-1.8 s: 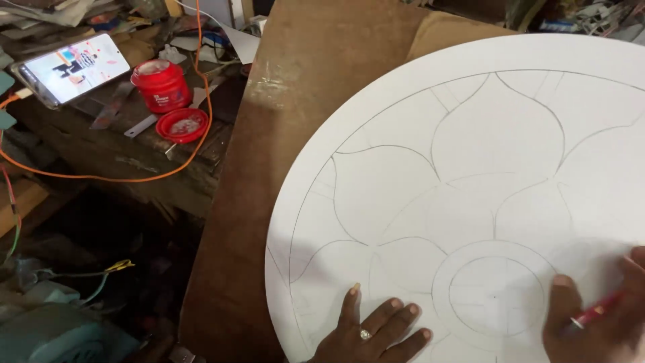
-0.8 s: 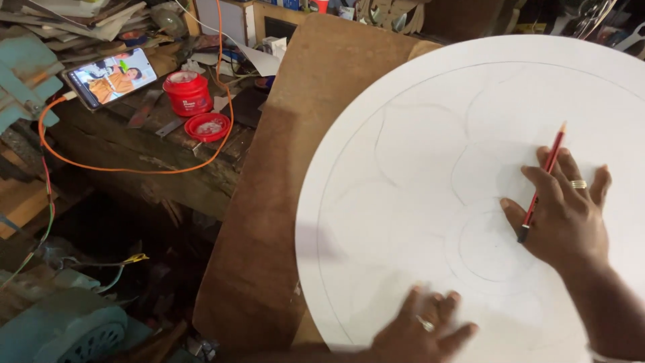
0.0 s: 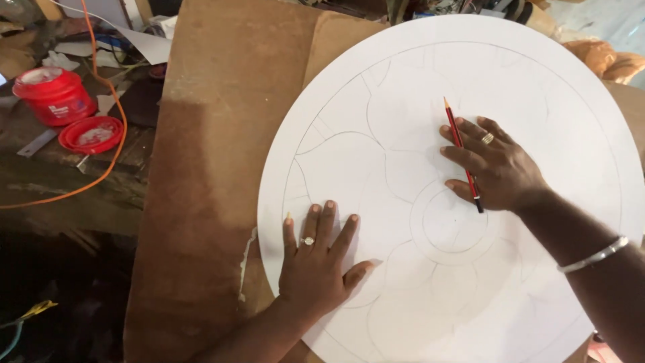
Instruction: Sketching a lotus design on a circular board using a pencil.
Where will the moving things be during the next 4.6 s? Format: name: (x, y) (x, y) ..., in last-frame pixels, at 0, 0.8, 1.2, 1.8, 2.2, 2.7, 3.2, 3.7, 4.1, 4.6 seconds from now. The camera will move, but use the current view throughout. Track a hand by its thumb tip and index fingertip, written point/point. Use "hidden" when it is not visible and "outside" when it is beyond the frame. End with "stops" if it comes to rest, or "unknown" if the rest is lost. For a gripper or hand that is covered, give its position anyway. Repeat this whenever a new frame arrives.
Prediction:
white circular board with lotus sketch: (451, 210) (437, 201) stops
red pencil with black end: (464, 155) (435, 194) (426, 174) stops
left hand: (371, 265)/(351, 217) (329, 245)/(321, 211) (329, 248)/(323, 215) stops
right hand: (448, 182)/(445, 151) (417, 193)/(407, 179) (406, 173)/(405, 171) (402, 172)/(403, 171) (403, 171)/(403, 171) (403, 170)/(402, 169) (403, 169)/(402, 168) (404, 166)/(404, 166) stops

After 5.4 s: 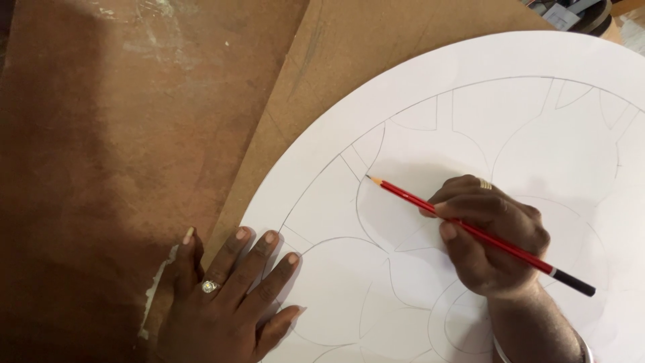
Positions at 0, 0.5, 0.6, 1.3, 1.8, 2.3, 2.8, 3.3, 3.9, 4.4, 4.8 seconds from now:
red pencil with black end: (480, 234) (480, 229) (480, 232) (484, 220) (482, 215) (481, 170) (457, 161) (457, 174) (458, 174) stops
right hand: (444, 216)/(442, 212) (447, 209)/(445, 204) (447, 208)/(445, 205) (452, 197)/(452, 194) (452, 190)/(453, 186) (482, 164)/(473, 152) (456, 165)/(454, 151) (453, 177)/(450, 157) (452, 175)/(450, 154) (452, 176)/(449, 157) (451, 178)/(447, 160)

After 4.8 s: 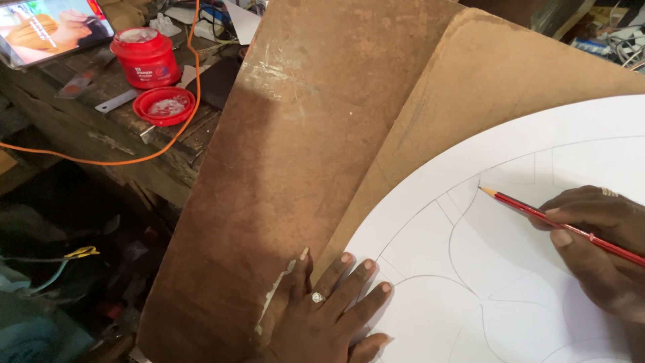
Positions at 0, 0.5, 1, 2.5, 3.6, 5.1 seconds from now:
red pencil with black end: (571, 230) (590, 239) (592, 245) (599, 246) (602, 242) (610, 321)
left hand: (384, 339)/(384, 286) (382, 337)/(381, 284) (382, 338)/(381, 283) (378, 341)/(380, 287) (380, 339)/(378, 286) (386, 355)/(386, 300)
right hand: (560, 229)/(554, 210) (551, 219)/(554, 211) (543, 221)/(547, 217) (550, 216)/(551, 216) (544, 213)/(548, 211) (542, 325)/(574, 313)

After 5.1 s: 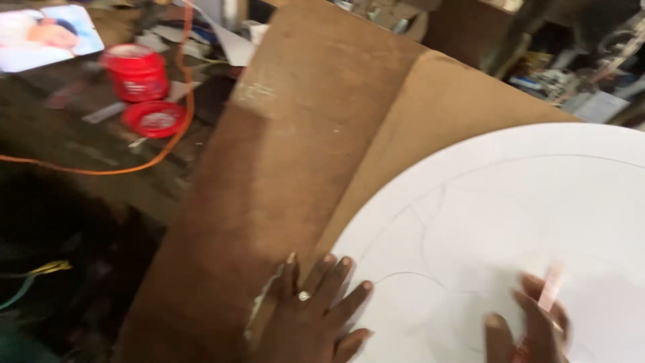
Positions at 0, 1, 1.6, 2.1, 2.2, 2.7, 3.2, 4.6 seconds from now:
white circular board with lotus sketch: (504, 264) (528, 216) (512, 205) (509, 197) (505, 186) (511, 249) stops
red pencil with black end: (544, 300) (555, 228) (570, 217) (564, 201) (568, 189) (500, 329) (489, 350) outside
left hand: (364, 336)/(364, 286) outside/(375, 351) (364, 360)/(365, 310) outside/(369, 312) outside/(369, 313) outside/(363, 311) stops
right hand: (494, 308)/(518, 297) (522, 230)/(538, 209) (541, 232)/(551, 200) (540, 216)/(543, 181) (543, 199)/(552, 174) (485, 310)/(467, 284) (447, 314)/(447, 312) (433, 327)/(435, 324)

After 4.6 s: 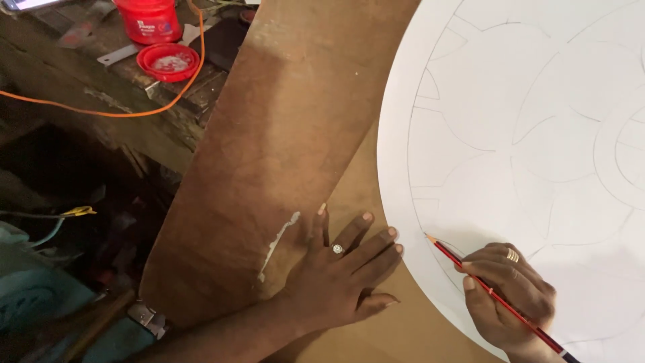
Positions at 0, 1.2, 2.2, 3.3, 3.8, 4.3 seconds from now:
red pencil with black end: (501, 300) (522, 305) (511, 309) (513, 307) (515, 304) (524, 300)
right hand: (466, 265)/(469, 263) (479, 268)/(481, 259) (469, 271)/(473, 272) (474, 269)/(476, 267) (475, 268)/(476, 267) (480, 265)/(482, 261)

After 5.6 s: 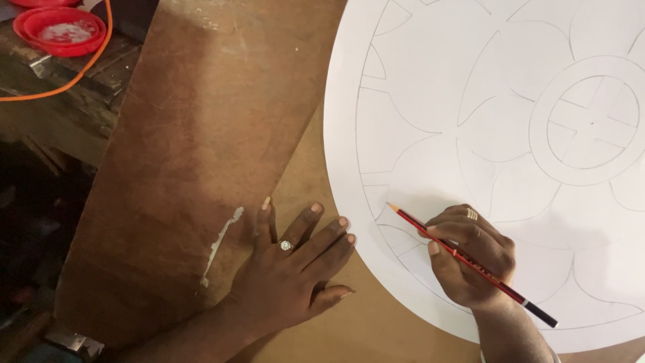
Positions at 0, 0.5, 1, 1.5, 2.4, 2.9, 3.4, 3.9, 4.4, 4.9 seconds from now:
red pencil with black end: (472, 263) (473, 266) (474, 265) (476, 261) (483, 250) (484, 250) (484, 245) (496, 233) (486, 234) (484, 234)
right hand: (434, 234)/(433, 232) (434, 237)/(434, 236) (434, 235)/(435, 232) (435, 229)/(436, 228) (439, 220)/(440, 219) (440, 221)/(440, 219) (438, 218)/(440, 215) (451, 207)/(450, 202) (442, 209)/(443, 207) (440, 207)/(443, 205)

